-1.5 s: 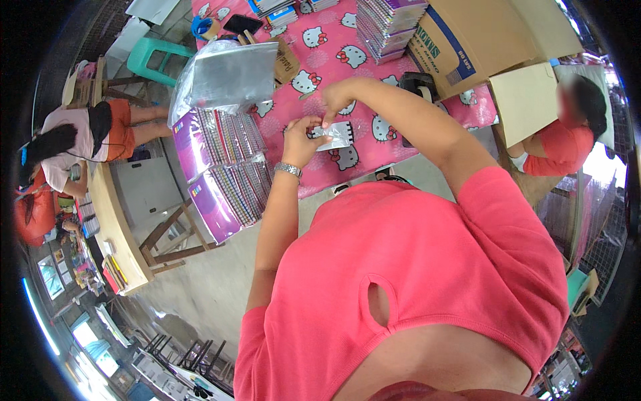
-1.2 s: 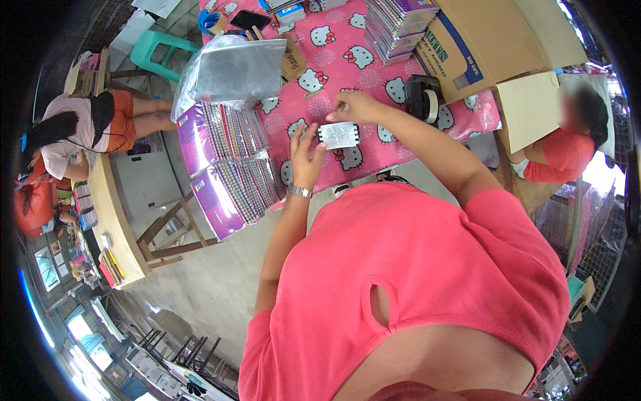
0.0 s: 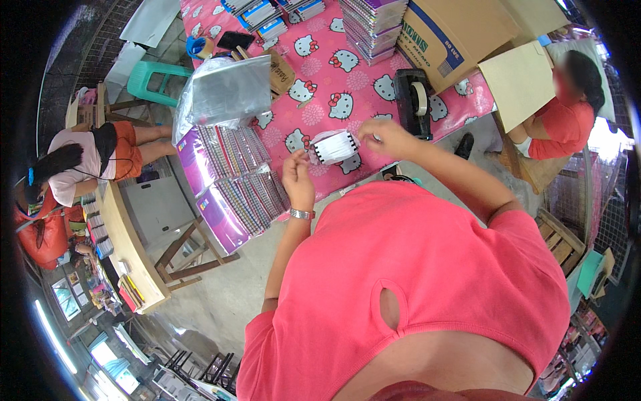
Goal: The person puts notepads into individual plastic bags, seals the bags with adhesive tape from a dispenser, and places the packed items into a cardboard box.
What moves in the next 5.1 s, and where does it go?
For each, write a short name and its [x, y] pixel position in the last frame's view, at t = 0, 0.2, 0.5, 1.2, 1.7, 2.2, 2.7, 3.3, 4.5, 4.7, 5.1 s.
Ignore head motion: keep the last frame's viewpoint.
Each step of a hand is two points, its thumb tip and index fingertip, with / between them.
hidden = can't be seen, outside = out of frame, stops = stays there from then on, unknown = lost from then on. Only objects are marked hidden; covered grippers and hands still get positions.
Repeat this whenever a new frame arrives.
left hand: [302, 160]/[302, 150] [313, 168]/[314, 153] [324, 173]/[325, 154] [342, 171]/[345, 149] [343, 175]/[352, 148] [347, 175]/[352, 149] [334, 164]/[334, 149] [332, 156]/[326, 148] [330, 150]/[321, 134] [327, 149]/[319, 135] [333, 155]/[322, 136]
right hand: [368, 140]/[357, 132] [361, 152]/[348, 146] [366, 157]/[343, 153] [424, 135]/[425, 134] [402, 145]/[400, 147] [340, 149]/[353, 138] [336, 139]/[333, 130] [340, 152]/[328, 127] [343, 128]/[349, 131] [329, 144]/[335, 127] [352, 140]/[353, 129]

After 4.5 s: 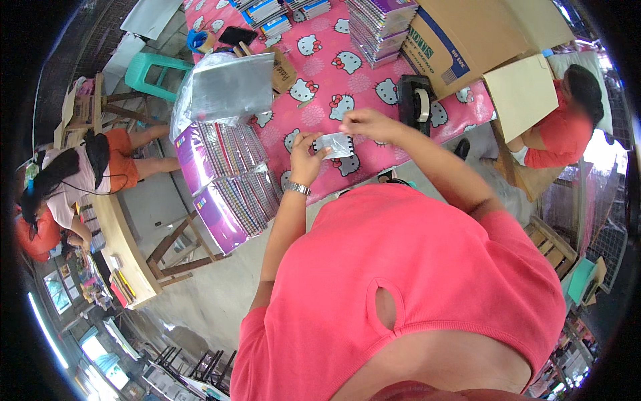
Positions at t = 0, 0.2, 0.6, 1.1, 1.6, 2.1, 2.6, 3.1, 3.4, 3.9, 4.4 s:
wrapped bundle of purple spiral notepads: [335, 145] [334, 147] [334, 147] [298, 116] [406, 32] [464, 1] [426, 49] [427, 42] hidden hidden hidden
stack of clear plastic bags: [232, 88] [232, 88] [232, 88] [232, 88] [232, 88] [232, 88] [232, 88] [232, 88] [232, 88] [232, 88] [262, 96]
left hand: [328, 152]/[320, 136] [325, 152]/[317, 137] [331, 158]/[321, 138] [310, 164]/[287, 137] [309, 153]/[310, 131] unknown
right hand: [342, 131]/[348, 134] [328, 147]/[334, 130] [350, 143]/[351, 132] [326, 135]/[325, 90] unknown

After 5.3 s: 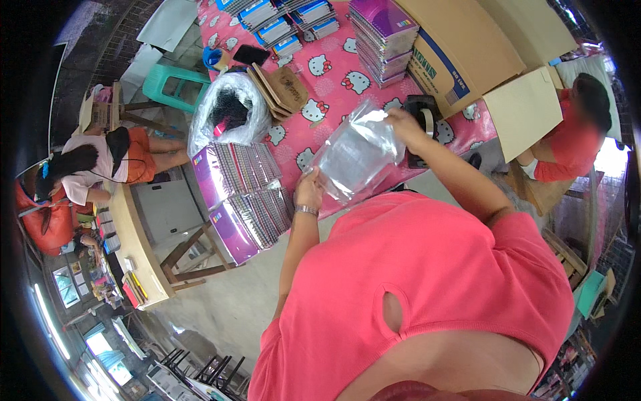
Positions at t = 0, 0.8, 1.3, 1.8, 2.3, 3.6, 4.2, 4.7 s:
stack of clear plastic bags: [356, 152] [345, 179] [350, 171] [352, 169] stops
wooden holder labeled Roselle: [281, 89] [281, 83] [317, 62] [328, 58] [317, 64] [318, 73] [332, 73] [328, 73]
left hand: [316, 170]/[315, 167] [323, 198]/[303, 194] [323, 196]/[310, 191] [326, 193]/[315, 187] [325, 190]/[312, 184] [328, 187]/[317, 181] [327, 186]/[317, 180] [326, 182]/[316, 177]
right hand: [384, 121]/[384, 121] [266, 108]/[261, 92] [319, 36]/[319, 35] [336, 32]/[337, 27] [321, 38]/[315, 35] [320, 52]/[307, 50] [332, 57]/[317, 54] [335, 79]/[323, 73]

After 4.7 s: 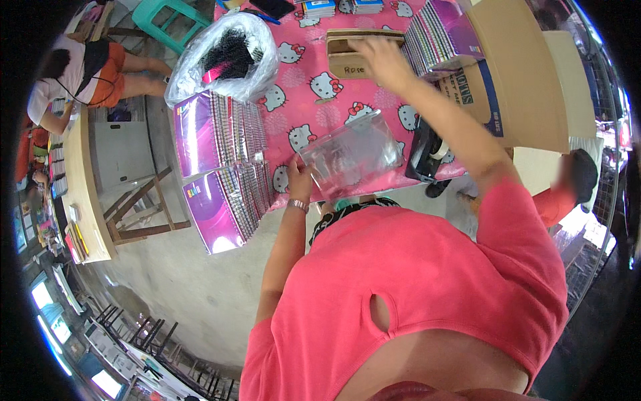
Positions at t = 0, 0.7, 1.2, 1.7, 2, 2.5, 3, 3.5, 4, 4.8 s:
stack of clear plastic bags: [350, 155] [359, 152] [363, 151] [373, 176] stops
single clear plastic bag: hidden hidden [351, 147] [360, 102] [352, 112] stops
bundle of blue spiral notepads: hidden hidden hidden hidden hidden hidden outside [320, 96] [341, 166] [345, 152]
left hand: [311, 163]/[301, 154] [350, 178]/[350, 161] [348, 171]/[348, 161] [326, 80]/[322, 73] [341, 158]/[339, 143] [343, 166]/[337, 142] [348, 168]/[337, 142] [321, 132]/[286, 105] [337, 182]/[326, 154] [330, 166]/[315, 133]
right hand: [370, 62]/[359, 50] [373, 139]/[388, 123] [384, 153]/[395, 145] [365, 164]/[362, 150] [362, 154]/[355, 139] outside outside [336, 92]/[332, 66] [349, 183]/[347, 147] [362, 165]/[364, 140]

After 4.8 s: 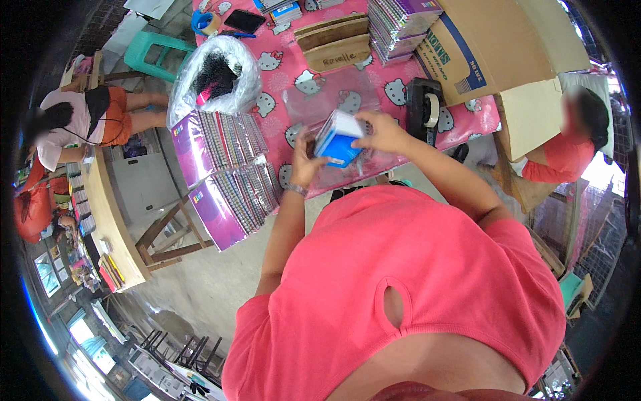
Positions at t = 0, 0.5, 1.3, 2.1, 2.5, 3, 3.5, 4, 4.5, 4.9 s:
bundle of blue spiral notepads: [340, 139] [337, 118] [338, 120] [334, 120] [336, 123] [340, 122] [339, 121] [337, 121] [335, 120] [332, 122]
left hand: [330, 156]/[309, 128] [321, 120]/[300, 106] [336, 174]/[332, 171] [352, 160]/[344, 133] [353, 160]/[343, 131] [357, 161]/[346, 129] [349, 148]/[345, 127] [334, 131]/[333, 117] [327, 123]/[323, 97] [303, 130]/[301, 113]
right hand: [357, 148]/[354, 124] [356, 122]/[367, 113] [368, 167]/[365, 162] [370, 105]/[368, 99] [313, 121]/[318, 113] [329, 83]/[329, 83] [327, 84]/[329, 82] [339, 99]/[336, 95] [346, 125]/[344, 122] [344, 126]/[339, 122]

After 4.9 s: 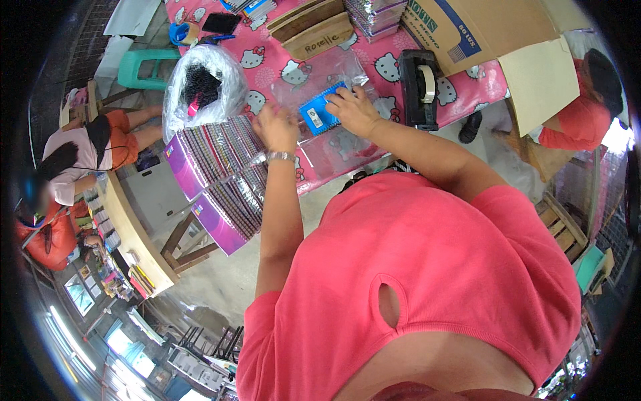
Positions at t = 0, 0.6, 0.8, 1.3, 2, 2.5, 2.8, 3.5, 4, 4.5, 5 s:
left hand: [298, 122]/[292, 105] [319, 115]/[302, 99] [326, 131]/[313, 111] [322, 110]/[320, 96] [333, 108]/[330, 108] [337, 113]/[332, 108] [336, 118]/[331, 115] [338, 123]/[328, 105] [336, 126]/[331, 111] [331, 125]/[328, 112] [333, 131]/[324, 115]
right hand: [337, 112]/[333, 109] [339, 112]/[334, 108] [337, 113]/[332, 108] [371, 99]/[365, 87] [333, 150]/[333, 115] [331, 140]/[325, 106] [388, 130]/[385, 111] [437, 142]/[435, 139] [330, 106]/[338, 107] [338, 111]/[340, 98] [351, 100]/[359, 88]

